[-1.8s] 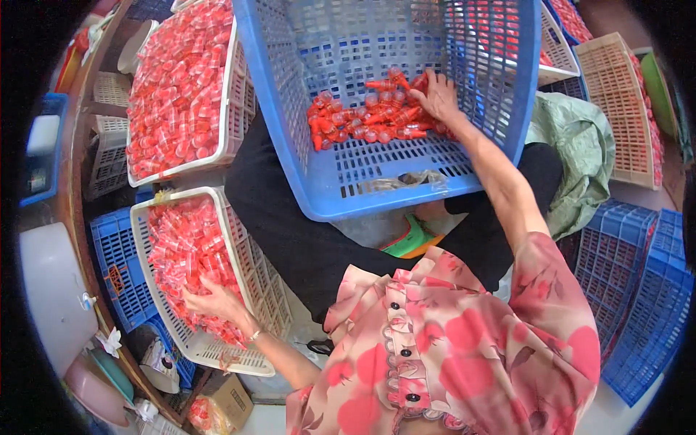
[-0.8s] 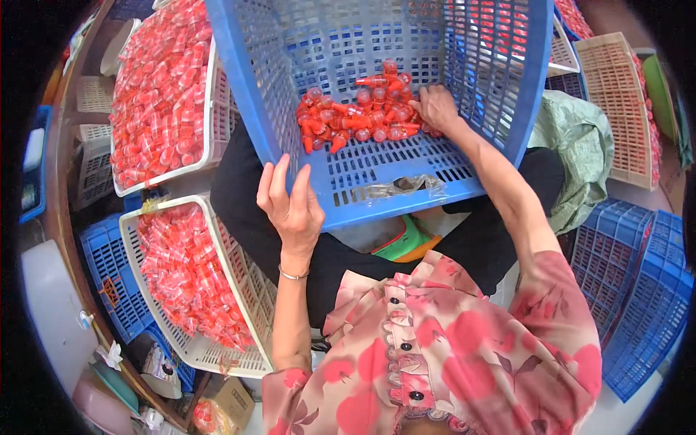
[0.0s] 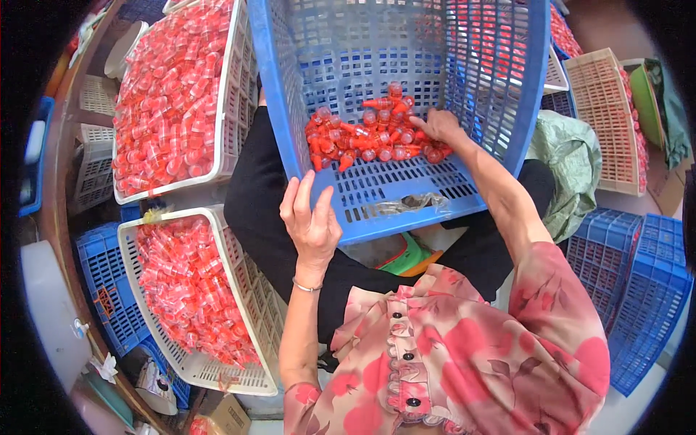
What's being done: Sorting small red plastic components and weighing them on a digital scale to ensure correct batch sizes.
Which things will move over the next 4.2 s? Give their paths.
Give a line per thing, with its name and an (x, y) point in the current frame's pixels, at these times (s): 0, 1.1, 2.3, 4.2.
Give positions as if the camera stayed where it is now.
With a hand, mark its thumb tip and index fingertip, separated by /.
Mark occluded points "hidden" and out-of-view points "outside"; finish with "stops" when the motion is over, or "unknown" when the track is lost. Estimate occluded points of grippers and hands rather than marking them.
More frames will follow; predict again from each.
large blue plastic crate: (394, 114) (377, 106) (402, 55) (402, 55)
green woven sack: (568, 165) (568, 165) (552, 174) (580, 187)
white plastic scoop with handle: hidden hidden (543, 195) (524, 198)
pile of red plastic toys: (372, 133) (359, 139) (369, 134) (369, 134)
left hand: (320, 203)/(329, 188) (313, 206)/(324, 191) (469, 215)/(479, 190) (584, 166)/(585, 162)
right hand: (409, 116)/(431, 118) (359, 129)/(370, 109) (544, 225)/(539, 221) (519, 196)/(519, 194)

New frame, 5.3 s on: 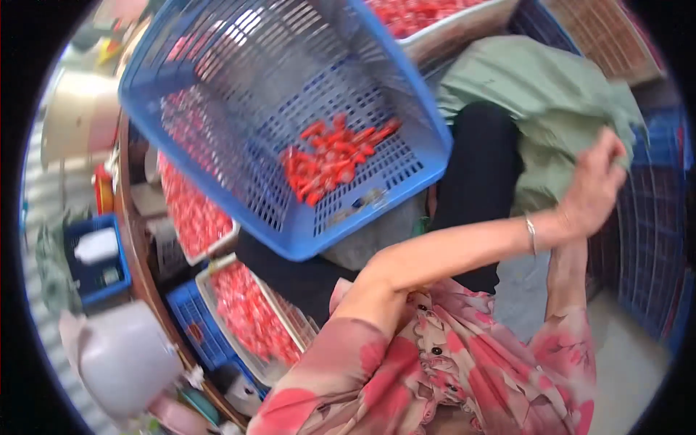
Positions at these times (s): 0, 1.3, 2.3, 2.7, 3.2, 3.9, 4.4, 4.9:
green woven sack: (544, 114) (566, 117) (541, 97) stops
white plastic scoop with handle: hidden (570, 203) (338, 86) (322, 86) (313, 76) (335, 94) stops
left hand: (615, 171)/(611, 158) (542, 81)/(534, 71) (324, 186)/(322, 184) (291, 130)/(292, 135) (309, 96)/(304, 96) (330, 143)/(327, 137) (349, 149)/(339, 142) (290, 183)/(301, 177)
right hand: (532, 134)/(530, 135) (563, 222)/(556, 213) (386, 86)/(379, 83) (370, 85)/(365, 81) (358, 87)/(360, 81) (392, 141)/(387, 130) (339, 82)/(337, 75) (338, 89)/(327, 77)

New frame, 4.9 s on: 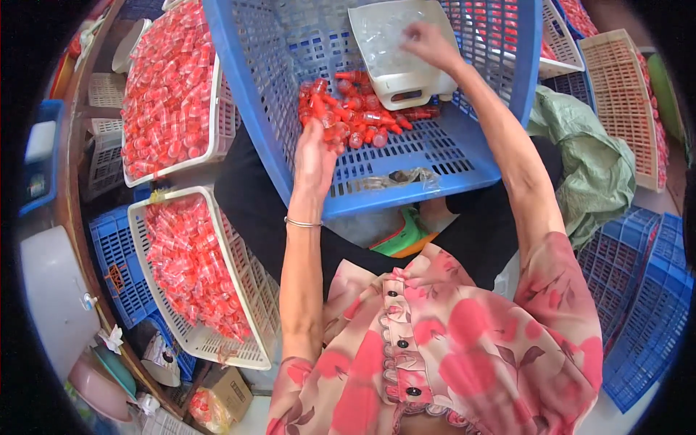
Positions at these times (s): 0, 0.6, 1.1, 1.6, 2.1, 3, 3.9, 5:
white plastic scoop with handle: (402, 52) (402, 52) (402, 52) (402, 52) (402, 52) (409, 35) (405, 59) (405, 59)
pile of red plastic toys: (350, 112) (350, 112) (350, 112) (350, 112) (343, 115) (339, 116) (333, 115) (333, 115)
red plastic toy: (320, 112) (371, 153) (363, 180) hidden hidden hidden hidden hidden
clear plastic cap: hidden (385, 139) (368, 177) hidden hidden hidden hidden hidden
left hand: (317, 118)/(330, 117) (360, 152)/(379, 153) (352, 187)/(356, 161) (235, 251)/(215, 242) (385, 104)/(370, 93) (368, 55)/(367, 68) (362, 89)/(359, 97) (367, 141)/(373, 148)
right hand: (406, 47)/(400, 30) (395, 146)/(378, 126) (376, 172)/(372, 175) (419, 122)/(424, 100) (397, 125)/(399, 101) (346, 89)/(361, 86) (397, 141)/(402, 135) (416, 59)/(425, 50)

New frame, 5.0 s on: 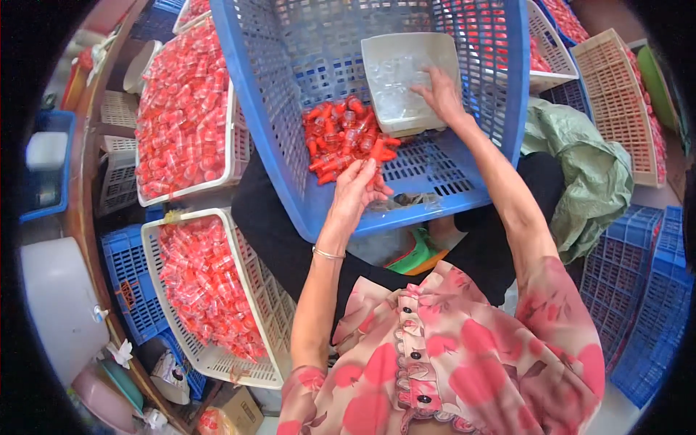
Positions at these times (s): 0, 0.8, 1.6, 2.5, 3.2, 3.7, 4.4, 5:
red plastic toy: (376, 159) (376, 190) hidden hidden hidden hidden hidden hidden
red plastic toy: hidden hidden hidden (317, 97) (372, 181) (380, 184) hidden hidden
clear plastic cap: hidden hidden hidden hidden (383, 167) (384, 183) hidden hidden
left hand: (377, 164)/(383, 169) (364, 191)/(382, 188) (231, 263)/(208, 259) (326, 95)/(332, 100) (371, 189)/(381, 193) (370, 200)/(369, 186) (305, 201)/(289, 184) (345, 113)/(339, 105)
right hand: (418, 82)/(426, 73) (393, 182)/(375, 170) (404, 60)/(409, 50) (406, 58)/(405, 48) (390, 171)/(375, 161) (382, 173)/(384, 189) (422, 101)/(417, 100) (381, 75)/(379, 66)

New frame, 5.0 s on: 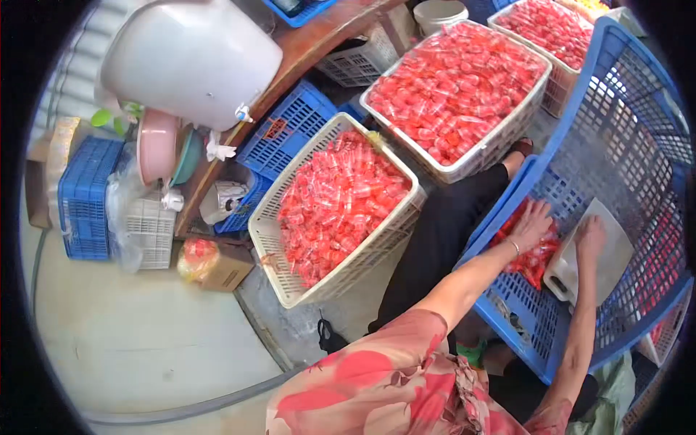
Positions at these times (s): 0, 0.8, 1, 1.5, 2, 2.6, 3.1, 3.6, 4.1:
red plastic toy: hidden (536, 274) (526, 283) (532, 302) (511, 344) (486, 260) hidden hidden hidden
clear plastic cap: hidden (552, 266) (535, 278) (535, 301) (519, 344) (492, 263) hidden hidden hidden
left hand: (549, 224)/(551, 215) (540, 269)/(539, 278) (526, 284)/(523, 293) (520, 303)/(529, 293) (510, 340)/(516, 341) (471, 266)/(477, 252) (422, 196)/(423, 185) (538, 251)/(545, 245) (542, 241)/(548, 257)
right hand: (588, 226)/(594, 220) (555, 272)/(559, 256) (538, 292)/(537, 278) (544, 296)/(534, 303) (512, 357)/(526, 335) (525, 307)/(525, 293) (588, 297)/(585, 290) (601, 240)/(609, 234) (608, 233)/(618, 224)

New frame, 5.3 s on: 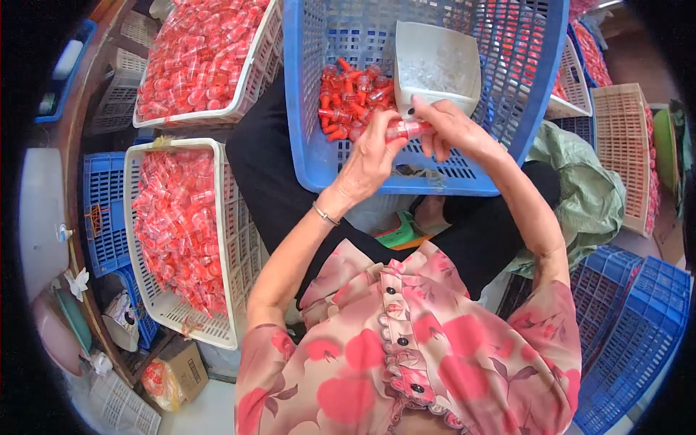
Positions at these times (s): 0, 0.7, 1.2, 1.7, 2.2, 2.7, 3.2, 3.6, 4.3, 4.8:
red plastic toy: (402, 130) (380, 150) (370, 154) (320, 158) hidden hidden hidden hidden hidden hidden
red plastic toy: hidden hidden hidden hidden hidden hidden (369, 71) (402, 92) (405, 125) (126, 174)
clear plastic cap: (414, 128) (384, 147) (377, 150) (327, 153) hidden hidden hidden hidden hidden hidden
clear plastic cap: hidden hidden hidden hidden hidden hidden (423, 57) (415, 85) (410, 121) (127, 168)
left hand: (402, 133)/(397, 120) (374, 157)/(376, 133) (373, 162)/(374, 153) (308, 175)/(302, 164) (320, 172)/(315, 157) (346, 89)/(333, 78) (367, 78)/(365, 75) (395, 93)/(401, 89) (402, 138)/(403, 109) (135, 176)/(126, 176)
right hand: (411, 117)/(411, 132) (389, 133)/(388, 151) (385, 147)/(379, 139) (367, 171)/(356, 156) (425, 70)/(421, 69) (398, 68)/(403, 53) (421, 61)/(418, 51) (424, 81)/(412, 74) (408, 126)/(408, 123) (415, 121)/(403, 106)

